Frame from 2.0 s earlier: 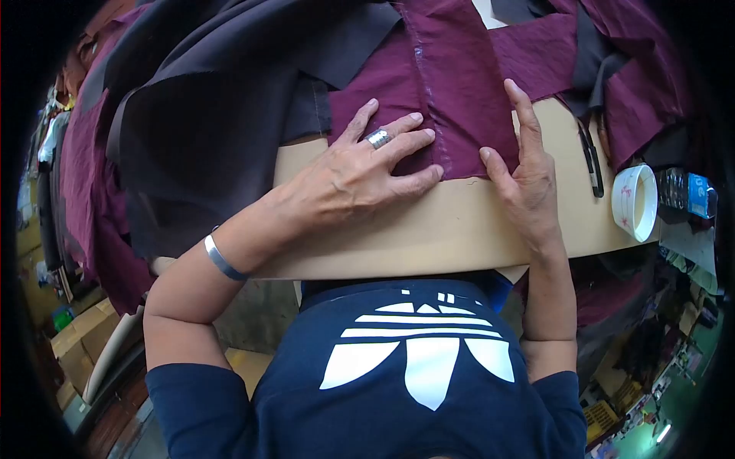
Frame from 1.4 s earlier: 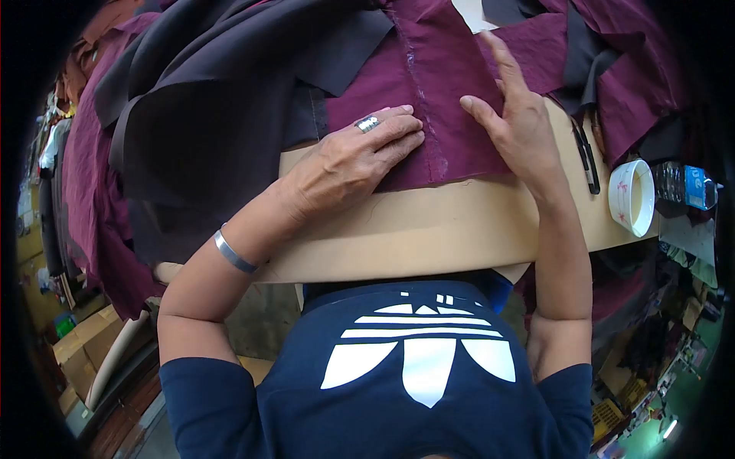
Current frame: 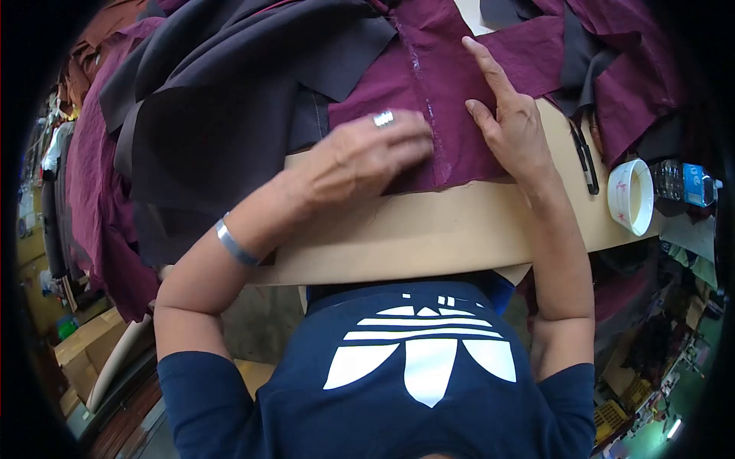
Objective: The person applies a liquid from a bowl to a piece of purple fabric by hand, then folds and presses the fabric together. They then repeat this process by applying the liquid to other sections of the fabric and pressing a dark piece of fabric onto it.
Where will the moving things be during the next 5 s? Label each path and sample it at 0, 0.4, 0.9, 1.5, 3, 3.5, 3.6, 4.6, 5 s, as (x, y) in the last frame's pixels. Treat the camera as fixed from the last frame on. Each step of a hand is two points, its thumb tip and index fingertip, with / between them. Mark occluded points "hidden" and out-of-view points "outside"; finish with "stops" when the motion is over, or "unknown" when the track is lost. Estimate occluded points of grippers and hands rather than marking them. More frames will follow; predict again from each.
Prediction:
purple and dark gray garment piece: (322, 98) (319, 94) (316, 87) (320, 95) (301, 76) (296, 81) (297, 81) (290, 69) (287, 69)
left hand: (401, 154)/(430, 143) (385, 113)/(418, 92) (385, 99)/(414, 83) (412, 186)/(443, 169) (385, 69)/(418, 63) (386, 71)/(412, 53) (389, 70)/(414, 54) (374, 50)/(399, 34) (380, 47)/(409, 36)
right hand: (471, 105)/(468, 44) (466, 68)/(468, 5) (465, 70)/(463, 9) (459, 71)/(457, 14) (458, 33)/outside (416, 67)/outside (421, 76)/outside (441, 14)/outside (441, 15)/outside

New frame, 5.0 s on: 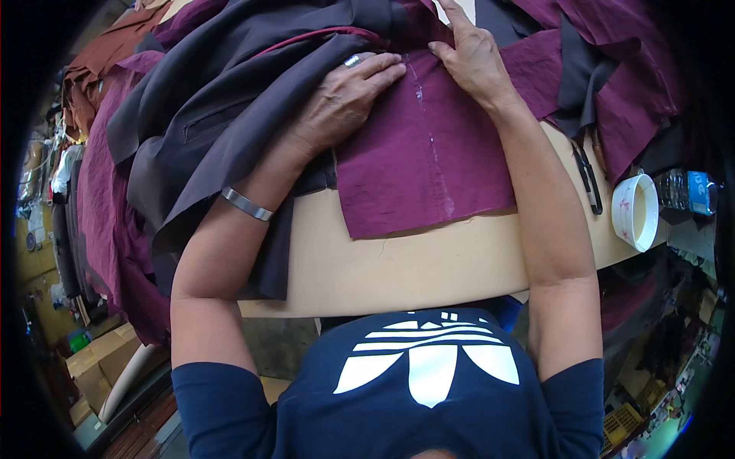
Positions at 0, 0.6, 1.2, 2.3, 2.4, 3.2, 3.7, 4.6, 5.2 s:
purple and dark gray garment piece: (287, 109) (270, 104) (333, 109) (335, 115) (343, 123) (331, 122) (340, 106) (274, 108) (271, 113)
left hand: (378, 82)/(406, 68) (362, 64)/(382, 61) (380, 7)/(375, 5) (363, 36)/(358, 27) (393, 44)/(369, 30) (395, 73)/(378, 29) (371, 53)/(375, 32) (377, 61)/(372, 39) (368, 46)/(367, 39)
right hand: (437, 41)/outside (413, 84)/(395, 63) (415, 91)/(401, 80) (452, 209)/(437, 188) (448, 203)/(430, 182) (469, 242)/(450, 221) (621, 248)/(642, 219) (394, 114)/(343, 85) (423, 62)/(392, 44)

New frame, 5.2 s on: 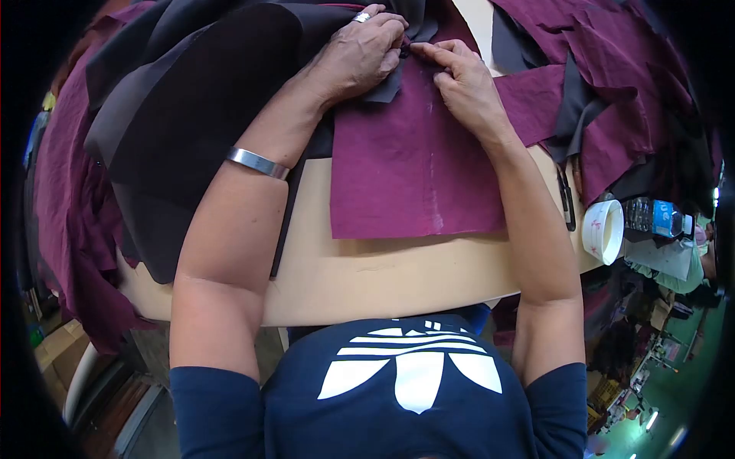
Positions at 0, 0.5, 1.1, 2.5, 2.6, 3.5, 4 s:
purple and dark gray garment piece: (276, 92) (266, 93) (275, 92) (341, 115) (340, 112) (277, 85) (277, 92)
right hand: (443, 72)/(416, 47) (452, 112)/(425, 99) (460, 149)/(430, 124) (592, 270)/(613, 241) (590, 264)/(611, 236) (495, 152)/(463, 119) (459, 148)/(430, 127)

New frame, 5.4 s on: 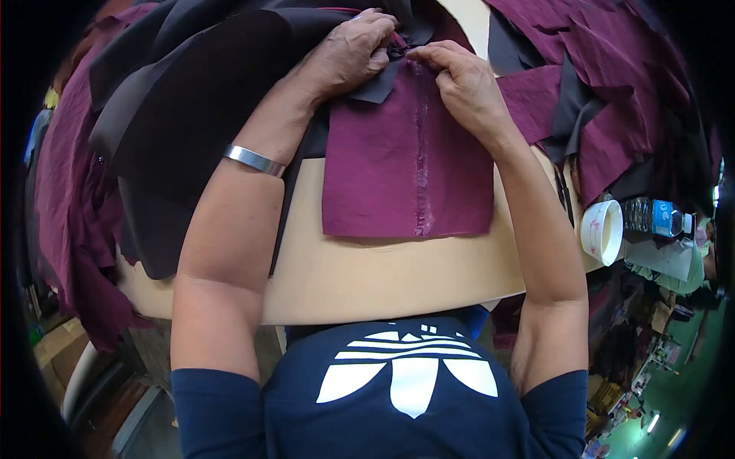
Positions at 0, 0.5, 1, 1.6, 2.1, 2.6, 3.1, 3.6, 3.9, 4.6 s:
purple and dark gray garment piece: (270, 92) (263, 93) (264, 93) (264, 93) (334, 113) (331, 109) (276, 84) (264, 95) stops
right hand: (446, 72)/(414, 50) (434, 71)/(405, 54) (437, 109)/(410, 95) (437, 164)/(411, 139) (600, 262)/(619, 233) (603, 265)/(618, 250) (486, 126)/(457, 108) (445, 172)/(415, 167) (440, 193)/(417, 182) (442, 237)/(418, 230)

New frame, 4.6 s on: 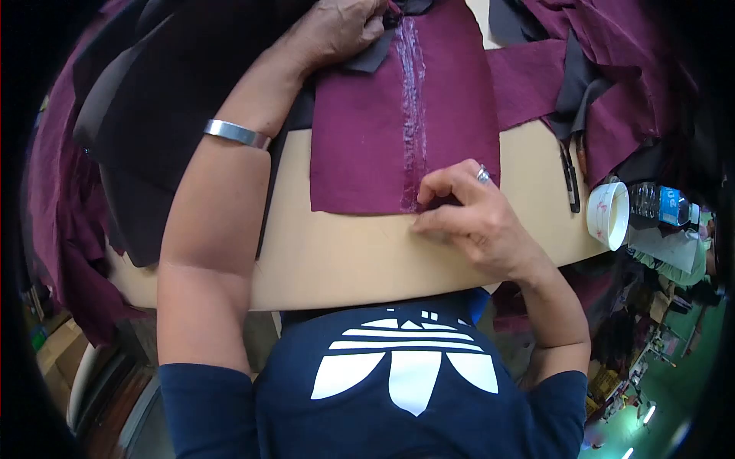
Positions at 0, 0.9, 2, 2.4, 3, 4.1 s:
purple and dark gray garment piece: (253, 63) (262, 54) (448, 39) (217, 95) (202, 134) (278, 142)
left hand: (375, 13)/(380, 4) (377, 18)/(383, 5) (471, 0)/(502, 9) (98, 94)/(96, 96) (255, 151)/(274, 119) (178, 41)/(184, 9)
right hand: (443, 214)/(416, 205) (443, 83)/(413, 65) (603, 79)/(632, 62) (568, 66)/(595, 35) (512, 69)/(553, 18) (568, 163)/(586, 109)

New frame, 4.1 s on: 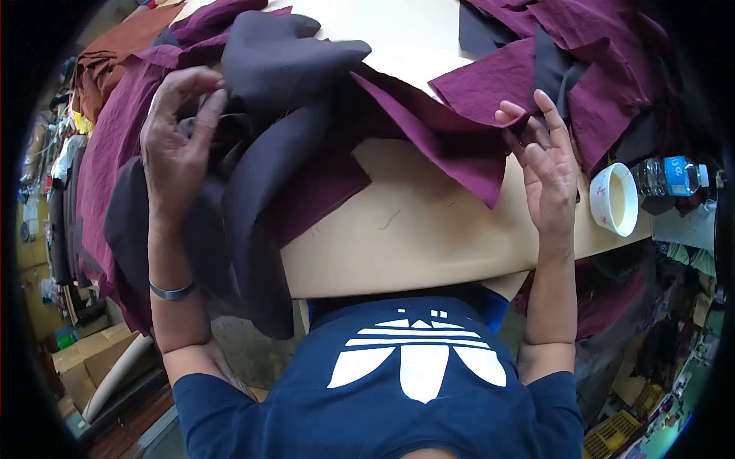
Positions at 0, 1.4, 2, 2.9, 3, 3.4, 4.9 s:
purple and dark gray garment piece: (287, 161) (301, 128) (290, 124) (293, 115) (293, 117) (287, 134) (311, 153)
left hand: (214, 98)/(214, 79) (327, 112)/(328, 99) (318, 87)/(315, 70) (298, 83)/(293, 63) (295, 77)/(291, 57) (375, 154)/(371, 135) (381, 220)/(411, 205)
right hand: (523, 142)/(536, 90) (356, 48)/outside (393, 79)/(374, 14) (412, 49)/(394, 15) (408, 45)/(390, 12) (411, 40)/(420, 4) (463, 194)/(482, 145)

